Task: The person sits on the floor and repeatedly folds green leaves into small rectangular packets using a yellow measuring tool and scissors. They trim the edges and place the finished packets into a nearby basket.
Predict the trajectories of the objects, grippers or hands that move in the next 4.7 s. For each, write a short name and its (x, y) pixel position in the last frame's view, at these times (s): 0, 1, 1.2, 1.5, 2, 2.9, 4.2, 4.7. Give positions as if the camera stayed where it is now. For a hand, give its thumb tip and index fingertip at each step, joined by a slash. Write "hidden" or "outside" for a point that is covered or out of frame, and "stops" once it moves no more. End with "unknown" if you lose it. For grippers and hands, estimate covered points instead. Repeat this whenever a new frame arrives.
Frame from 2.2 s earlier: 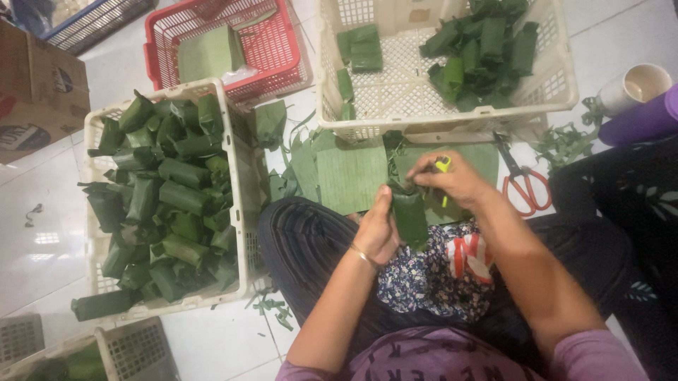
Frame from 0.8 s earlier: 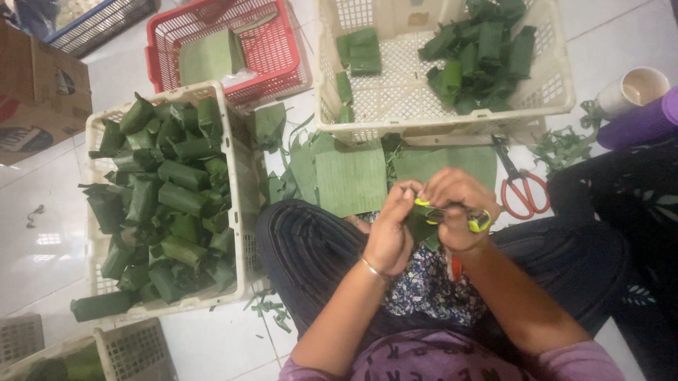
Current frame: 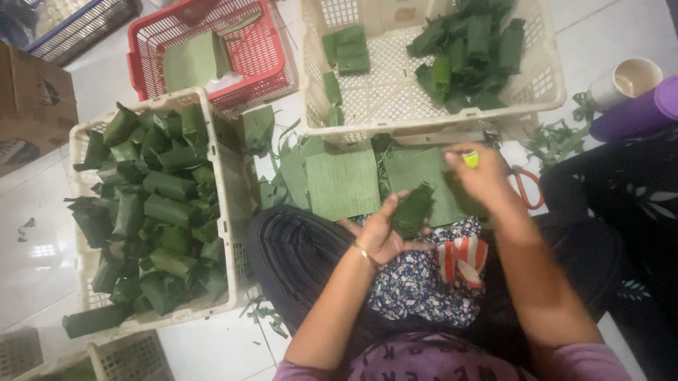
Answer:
small yellow stapler: (469, 161) (520, 193) (445, 205) (416, 197) hidden hidden (476, 175) (442, 197)
orange-handled scissors: (519, 182) (497, 194) (426, 210) (400, 203) (413, 190) (404, 181) hidden (506, 186)
folded green leaf packet: (411, 212) (369, 200) (371, 203) (371, 207) (350, 175) (355, 176) (471, 119) (505, 48)
left hand: (391, 192)/(414, 190) (368, 176)/(374, 176) (371, 179)/(376, 177) (370, 183)/(377, 183) (353, 176)/(333, 159) (367, 182)/(343, 166) (352, 151)/(349, 146) (325, 174)/(306, 173)
right hand: (449, 157)/(450, 152) (492, 196)/(509, 194) (423, 224)/(441, 206) (392, 216)/(408, 191) (405, 196)/(411, 188) (398, 189)/(403, 185) (490, 118)/(476, 130) (416, 183)/(415, 179)

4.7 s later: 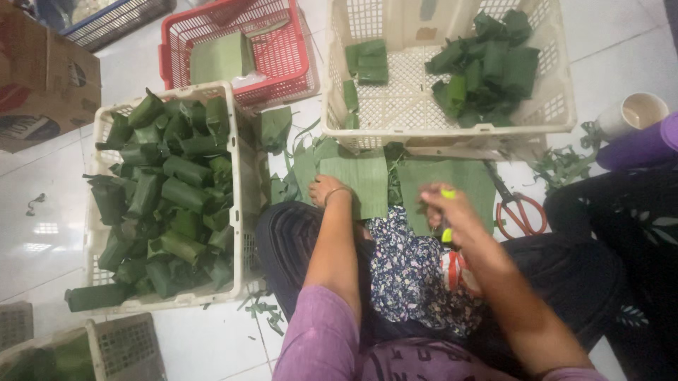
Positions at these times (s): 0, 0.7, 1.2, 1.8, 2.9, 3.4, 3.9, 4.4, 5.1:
small yellow stapler: (448, 210) (437, 210) (430, 200) (475, 194) (435, 190) (433, 201) (455, 192) (406, 88) (405, 96)
green banana leaf piece: (357, 184) (382, 195) (386, 195) (393, 198) (391, 198) (369, 180) (329, 170) stops
dark green leaf strip: hidden hidden hidden hidden hidden (412, 198) (437, 179) (446, 221) (415, 205)
small leaf roll with white filling: (373, 76) (373, 76) (373, 76) (373, 76) (373, 76) (373, 76) (373, 76) (373, 76) (379, 94)
left hand: (334, 179)/(315, 177) (365, 195)/(373, 174) (382, 191)/(383, 168) (373, 195)/(382, 173) (389, 191)/(391, 177) (379, 186)/(365, 169) (430, 214)/(425, 205) (431, 219)/(427, 211) (401, 191)/(402, 182)
right hand: (423, 194)/(422, 191) (413, 196)/(412, 193) (414, 193)/(425, 186) (456, 191)/(464, 184) (410, 195)/(422, 176) (409, 201)/(411, 191) (433, 179)/(438, 172) (406, 95)/(402, 88) (393, 115)/(396, 99)

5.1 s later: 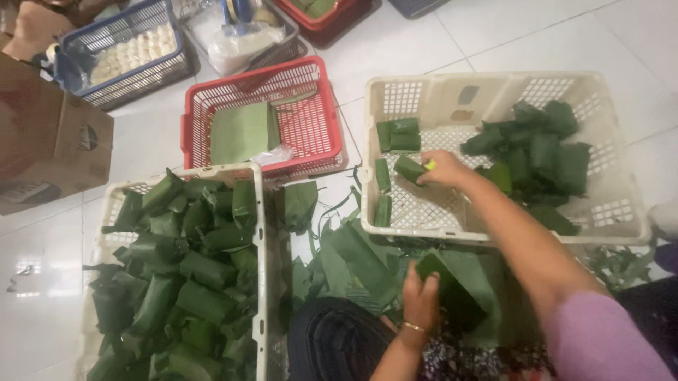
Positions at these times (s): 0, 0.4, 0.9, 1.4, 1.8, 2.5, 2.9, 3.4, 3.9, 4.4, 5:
small yellow stapler: (430, 164) (502, 281) (511, 318) (494, 308) (497, 298) (487, 320) (485, 317) (456, 318) (527, 299) (524, 302) (465, 325)
dark green leaf strip: (450, 290) (484, 307) (468, 348) (455, 330) (419, 299) (451, 296) (451, 292) (430, 290) hidden hidden hidden
small leaf roll with white filling: (411, 169) (468, 269) (515, 352) (473, 311) (490, 288) (471, 334) (462, 339) (452, 316) (526, 292) (524, 296) hidden
banana leaf wrapper packet: hidden hidden hidden hidden hidden hidden hidden hidden (446, 272) (435, 281) (422, 295)
left hand: (434, 274)/(433, 262) (459, 294)/(455, 266) (461, 330)/(470, 310) (445, 306)/(446, 290) (404, 282)/(394, 269) (431, 313)/(419, 283) (439, 301)/(423, 276) (424, 298)/(405, 265) (446, 260)/(411, 256) (425, 285)/(429, 257) (409, 285)/(416, 266)
right hand: (418, 183)/(420, 166) (473, 286)/(475, 250) (482, 317)/(465, 293) (464, 304)/(463, 278) (467, 282)/(472, 267) (454, 316)/(456, 296) (454, 312)/(455, 298) (428, 315)/(437, 293) (506, 276)/(514, 271) (501, 278)/(512, 268) (438, 317)/(443, 304)

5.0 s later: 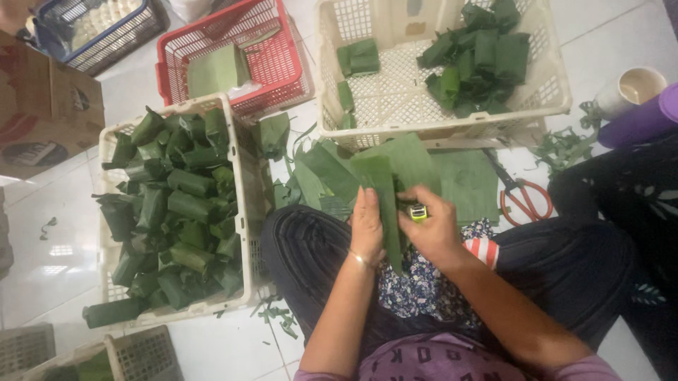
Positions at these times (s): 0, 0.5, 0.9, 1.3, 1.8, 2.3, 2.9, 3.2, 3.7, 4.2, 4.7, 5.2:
small yellow stapler: (418, 213) (433, 199) (434, 207) (438, 211) (456, 192) (452, 182) (430, 209) (434, 197) (461, 193) (458, 196) (439, 166) (448, 173)
banana leaf wrapper packet: (383, 196) (392, 198) (401, 194) (405, 197) (416, 227) (421, 247) (418, 240) (420, 240) (426, 239) (406, 200) (411, 208) (416, 230)
left hand: (373, 190)/(381, 176) (391, 199)/(387, 181) (389, 197)/(394, 177) (405, 200)/(396, 176) (422, 222)/(412, 190) (422, 235)/(405, 198) (416, 227)/(399, 186) (419, 222)/(408, 191) (435, 226)/(430, 186) (386, 203)/(368, 186) (405, 202)/(404, 186) (390, 197)/(417, 200)
right hand: (395, 210)/(399, 199) (404, 200)/(418, 182) (399, 214)/(406, 182) (411, 208)/(414, 182) (429, 183)/(423, 174) (434, 208)/(426, 203) (414, 204)/(408, 190) (411, 192)/(415, 184) (446, 168)/(441, 180) (429, 196)/(423, 182) (412, 184)/(417, 173) (431, 200)/(420, 192)

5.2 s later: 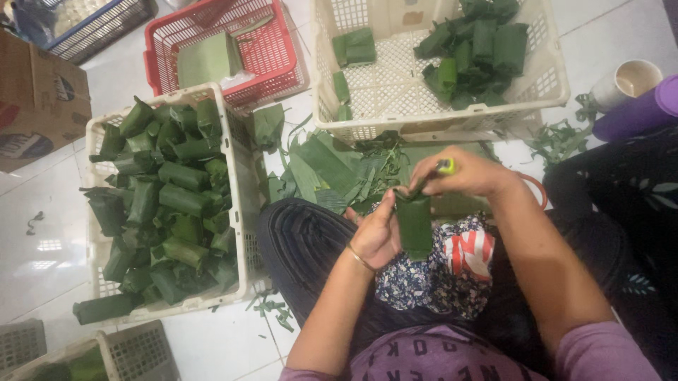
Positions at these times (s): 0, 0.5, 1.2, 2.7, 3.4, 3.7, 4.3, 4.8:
small yellow stapler: (445, 166) (422, 197) (460, 212) (508, 183) (455, 219) (441, 216) (506, 170) (487, 165)
orange-handled scissors: (530, 187) (530, 187) (530, 187) (503, 182) (444, 221) (431, 219) (495, 171) (511, 175)
banana leaf wrapper packet: (413, 223) (407, 217) (407, 220) (404, 221) (387, 236) (379, 236) (392, 207) (387, 200)
left hand: (387, 190)/(414, 194) (374, 182)/(401, 185) (398, 196)/(404, 188) (389, 201)/(407, 200) (391, 203)/(399, 204) (384, 203)/(390, 207) (394, 221)/(367, 177) (398, 220)/(360, 173)
right hand: (428, 193)/(417, 186) (404, 198)/(394, 182) (423, 204)/(418, 200) (505, 198)/(510, 182) (436, 246)/(440, 204) (417, 242)/(430, 215) (494, 176)/(510, 164) (471, 167)/(481, 161)

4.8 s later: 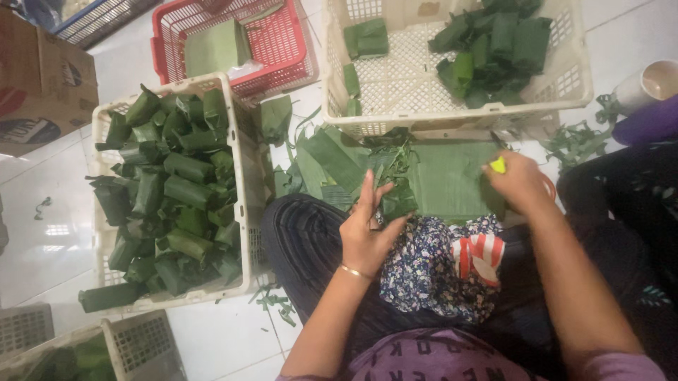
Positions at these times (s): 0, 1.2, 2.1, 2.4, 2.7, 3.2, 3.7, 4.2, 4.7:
small yellow stapler: (498, 165) (368, 172) (392, 188) (358, 191) (374, 175) (456, 152) (401, 164) (421, 72) (426, 84)
green banana leaf piece: (334, 158) (336, 159) (304, 153) (296, 158) (308, 155) (352, 163) (379, 192) (408, 190) (398, 194)
banana leaf wrapper packet: (396, 203) (372, 58) (372, 58) (372, 58) (372, 58) (372, 58) (372, 58) (399, 59) (407, 78)
green leaf strip: hidden hidden (360, 161) (360, 161) (355, 163) (382, 122) (370, 197) (398, 183) (392, 175)
left hand: (404, 220)/(367, 171) (306, 151)/(302, 151) (299, 150)/(286, 144) (290, 156)/(280, 146) (293, 153)/(294, 142) (338, 150)/(347, 144) (372, 165)/(386, 171) (410, 184)/(409, 182) (405, 201)/(407, 204)
right hand: (482, 166)/(492, 160) (360, 177)/(365, 165) (398, 194)/(390, 181) (358, 199)/(357, 185) (366, 183)/(369, 169) (432, 151)/(438, 139) (391, 166)/(387, 165) (413, 79)/(425, 72) (434, 100)/(424, 88)

